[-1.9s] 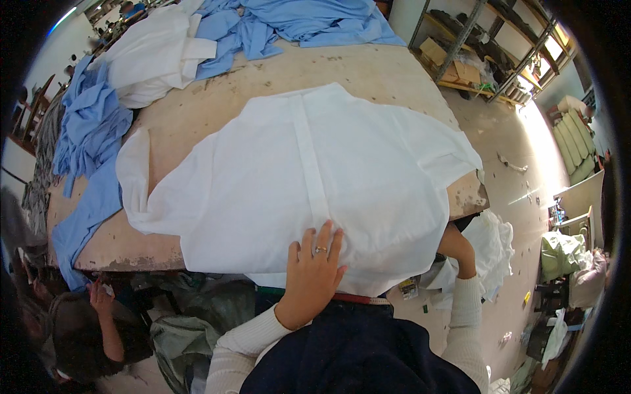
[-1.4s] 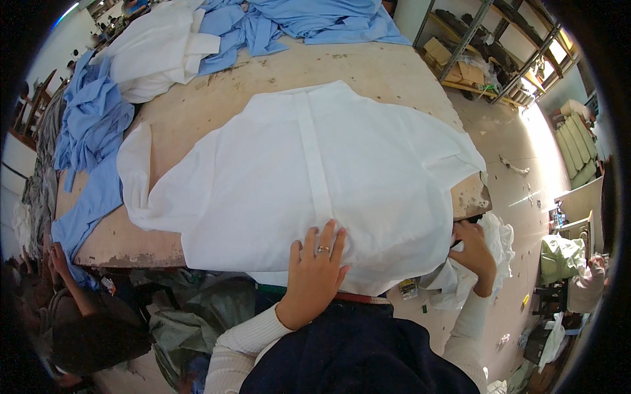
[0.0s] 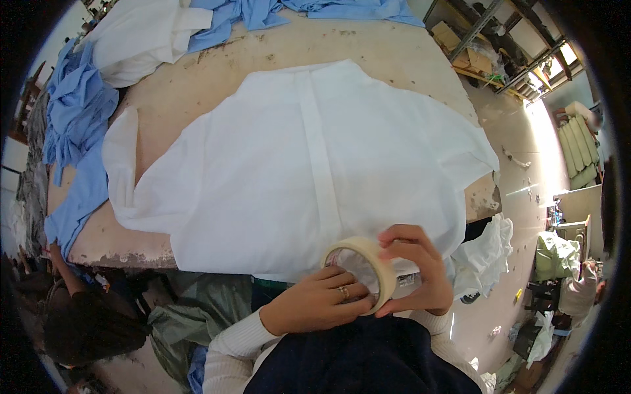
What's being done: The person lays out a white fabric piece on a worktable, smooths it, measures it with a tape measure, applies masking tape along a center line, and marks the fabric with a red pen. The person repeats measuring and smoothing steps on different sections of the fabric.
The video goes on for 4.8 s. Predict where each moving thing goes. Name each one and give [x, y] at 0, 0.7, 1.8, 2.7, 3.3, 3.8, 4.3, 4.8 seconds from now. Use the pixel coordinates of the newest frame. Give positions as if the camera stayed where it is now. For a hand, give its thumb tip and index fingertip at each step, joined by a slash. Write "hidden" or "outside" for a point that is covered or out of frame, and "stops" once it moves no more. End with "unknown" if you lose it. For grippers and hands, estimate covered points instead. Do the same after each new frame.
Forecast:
roll of masking tape: [359, 275] [397, 217] [380, 211] [361, 235] [311, 244] [307, 239] [320, 274] [308, 239]
left hand: [353, 312]/[370, 298] [394, 263]/[409, 235] [394, 258]/[401, 217] [371, 275]/[375, 238] [284, 263]/[310, 220] [298, 275]/[303, 222] [316, 302]/[318, 280] [340, 280]/[328, 257]
right hand: [372, 311]/[380, 254] [410, 245]/[429, 220] [395, 243]/[416, 224] [368, 268]/[385, 247] [386, 245]/[387, 233] [335, 274]/[332, 253] [349, 265]/[343, 232] [327, 274]/[336, 254]

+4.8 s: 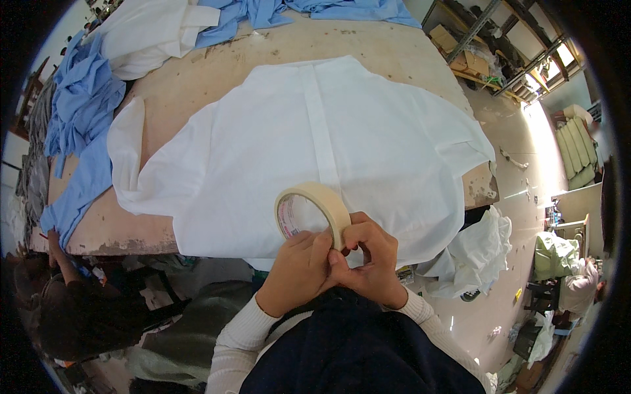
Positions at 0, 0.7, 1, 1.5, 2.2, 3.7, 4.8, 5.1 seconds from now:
roll of masking tape: [312, 218] [310, 221] [301, 234] [301, 230] [228, 208] [256, 218] [302, 240] [299, 237]
short piece of masking tape: hidden hidden hidden [334, 244] [340, 144] hidden [316, 154] [316, 154]
left hand: [344, 261]/[332, 237] [339, 258]/[329, 241] [320, 277]/[321, 251] [309, 272]/[313, 245] [273, 198]/[272, 179] [245, 227]/[276, 199] [332, 273]/[309, 237] [327, 271]/[312, 238]
right hand: [330, 252]/[339, 229] [326, 252]/[336, 233] [336, 247]/[336, 233] [331, 257]/[335, 238] [350, 145]/[341, 141] [306, 191]/[294, 151] [319, 263]/[323, 242] [319, 262]/[322, 244]

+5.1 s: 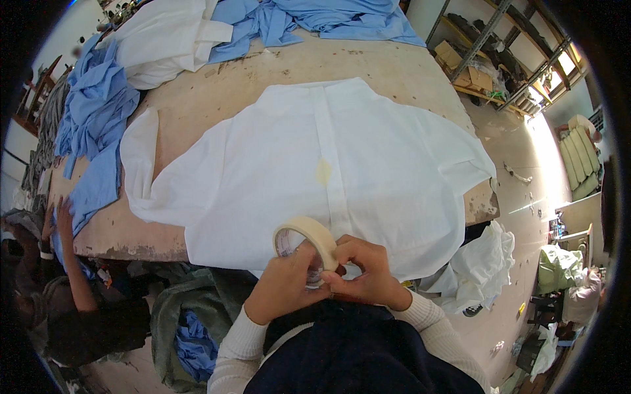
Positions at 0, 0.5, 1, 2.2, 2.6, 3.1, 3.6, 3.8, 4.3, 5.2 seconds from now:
roll of masking tape: [306, 251] [304, 256] [309, 250] [284, 109] [276, 106] [291, 122] [244, 188] [247, 212] [288, 269] [283, 266]
strip of masking tape: hidden hidden [330, 251] [313, 93] [314, 94] [315, 97] [310, 111] stops
left hand: [330, 284]/[317, 252] [323, 289]/[315, 267] [324, 279]/[319, 250] [302, 129]/[312, 108] [301, 124]/[310, 102] [305, 142]/[302, 138] [218, 183]/[250, 178] [226, 218]/[261, 184] [315, 295]/[310, 259] [310, 292]/[299, 267]
right hand: [323, 275]/[327, 258] [329, 265]/[329, 256] [333, 254]/[332, 246] [309, 92]/[312, 95] [310, 93]/[311, 97] [305, 95]/[306, 84] [283, 83]/[280, 67] [280, 189]/[261, 149] [311, 297]/[306, 269] [310, 291]/[310, 261]

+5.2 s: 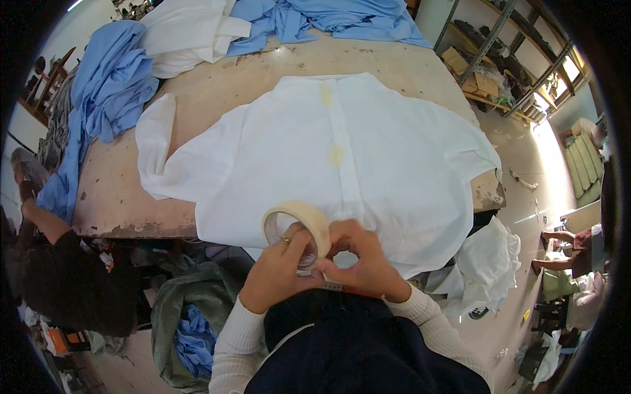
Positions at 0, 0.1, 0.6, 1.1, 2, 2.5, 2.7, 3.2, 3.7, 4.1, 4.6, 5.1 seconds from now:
roll of masking tape: [296, 235] [294, 237] [303, 233] [306, 227] [267, 167] [214, 200] [206, 211] [498, 231] [466, 234] [481, 226] [467, 235] hidden
long strip of masking tape: hidden hidden [329, 236] [338, 229] [288, 138] [288, 154] stops
left hand: [321, 266]/[312, 236] [315, 267]/[310, 238] [312, 270]/[313, 231] [304, 258]/[305, 239] [282, 198]/[282, 180] [238, 211]/[227, 206] [192, 226]/[213, 226] [304, 192]/[298, 164] [276, 189]/[275, 166] [442, 261]/[447, 247] [443, 274]/[447, 262] [306, 207]/[314, 202]
right hand: [322, 262]/[324, 230] [326, 248]/[329, 225] [330, 234]/[331, 218] [342, 244]/[341, 241] [285, 139]/[293, 135] [253, 88]/[256, 53] [250, 164]/[240, 136] [487, 251]/[488, 241] [462, 251]/[469, 238] [486, 229]/[491, 221] [474, 245]/[478, 231] [452, 237]/[451, 232]

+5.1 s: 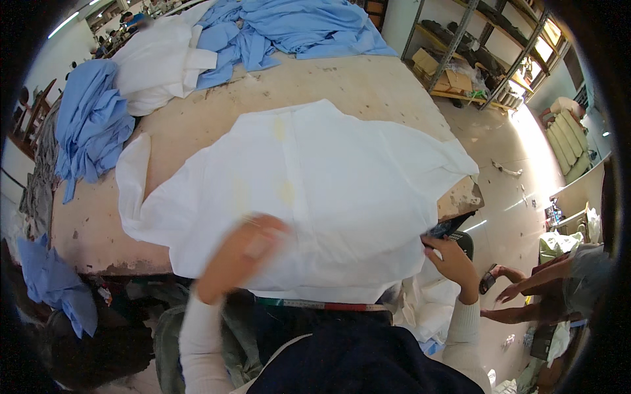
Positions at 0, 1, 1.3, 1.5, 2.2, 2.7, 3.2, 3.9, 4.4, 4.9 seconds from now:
white long-sleeved shirt: [298, 199] [288, 183] [234, 275] [214, 271] [267, 266] [263, 259] [257, 253] [269, 254] [275, 242] [260, 299]
strip of masking tape: [279, 128] [270, 111] hidden hidden hidden hidden hidden hidden hidden hidden
left hand: [276, 243]/[282, 237] [176, 149]/[176, 148] [172, 145]/[174, 148] [294, 321]/[285, 296] [237, 328]/[230, 310] [228, 310]/[222, 295] [242, 305]/[227, 288] [225, 316]/[216, 308] [212, 291]/[202, 282] [242, 314]/[228, 302]
right hand: [428, 248]/[427, 243] [394, 91]/[396, 90] [305, 343]/[288, 335] [334, 310]/[324, 307] [346, 279]/[342, 269] [348, 261]/[347, 254] [290, 233]/[293, 228] [352, 276]/[358, 266] [338, 269]/[353, 262] [292, 321]/[258, 295]

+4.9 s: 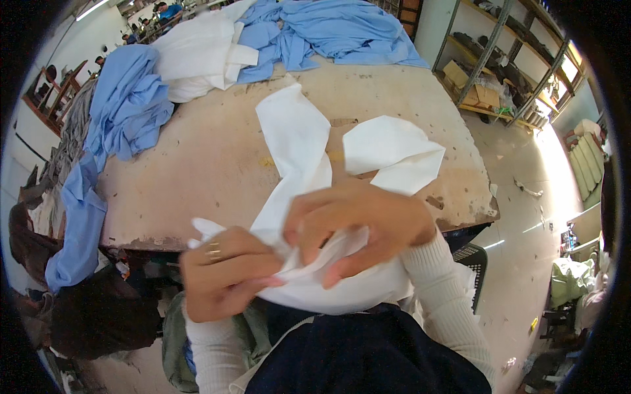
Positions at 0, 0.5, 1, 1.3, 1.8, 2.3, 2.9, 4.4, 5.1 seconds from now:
white long-sleeved shirt: [311, 266] [163, 226] [261, 191] [285, 202] [296, 189] [286, 203] [296, 191] [277, 208] [290, 198]
left hand: [287, 282]/[275, 269] [17, 231]/[19, 226] [215, 147]/[213, 149] [206, 157]/[204, 156] [202, 163]/[200, 162] [197, 164]/[197, 164] [195, 165]/[194, 164] [190, 168]/[189, 168] [190, 164]/[189, 162]
right hand: [331, 293]/[306, 265] [302, 152]/[303, 129] [441, 139]/[445, 122] [460, 196]/[456, 185] [436, 105]/[432, 102] [516, 137]/[516, 134] [437, 107]/[448, 114] [464, 137]/[468, 135] [378, 287]/[384, 274]

